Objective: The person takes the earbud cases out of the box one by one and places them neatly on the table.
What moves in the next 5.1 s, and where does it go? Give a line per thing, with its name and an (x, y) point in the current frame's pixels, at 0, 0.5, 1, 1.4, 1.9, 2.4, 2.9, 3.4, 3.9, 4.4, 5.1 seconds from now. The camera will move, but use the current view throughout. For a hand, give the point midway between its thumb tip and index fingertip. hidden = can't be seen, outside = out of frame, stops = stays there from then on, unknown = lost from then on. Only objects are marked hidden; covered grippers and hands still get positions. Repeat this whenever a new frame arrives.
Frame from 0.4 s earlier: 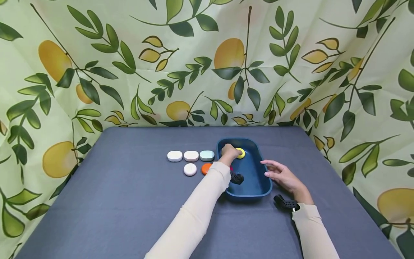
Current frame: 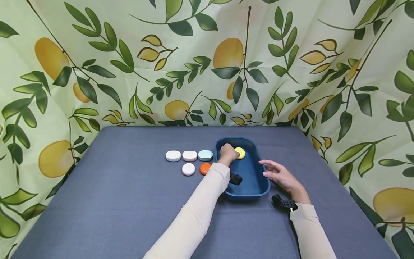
round yellow earbud case: (239, 153) (240, 155) (240, 152) (242, 150) (230, 150) (212, 156) (196, 162) (180, 164) (172, 168) stops
left hand: (238, 153) (240, 156) (240, 152) (242, 150) (230, 150) (211, 157) (193, 163) (178, 165) (170, 169) (169, 171) (181, 164)

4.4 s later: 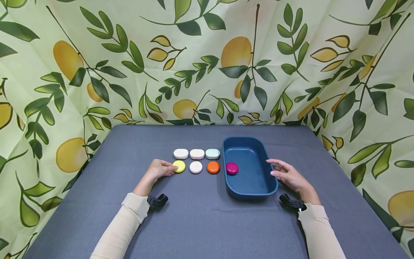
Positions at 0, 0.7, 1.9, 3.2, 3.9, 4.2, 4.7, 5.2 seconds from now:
round magenta earbud case: (232, 168) (232, 168) (232, 168) (235, 170) (235, 162) (228, 161) (212, 167) (211, 182)
left hand: (176, 168) (188, 162) (242, 165) (240, 168) (238, 159) (229, 159) (211, 167) (210, 182)

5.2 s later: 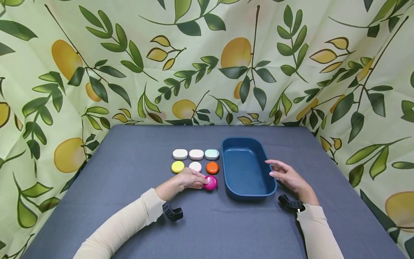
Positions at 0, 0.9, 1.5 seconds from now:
left hand: (210, 182) (211, 186) (201, 161)
right hand: (269, 168) (269, 168) (271, 149)

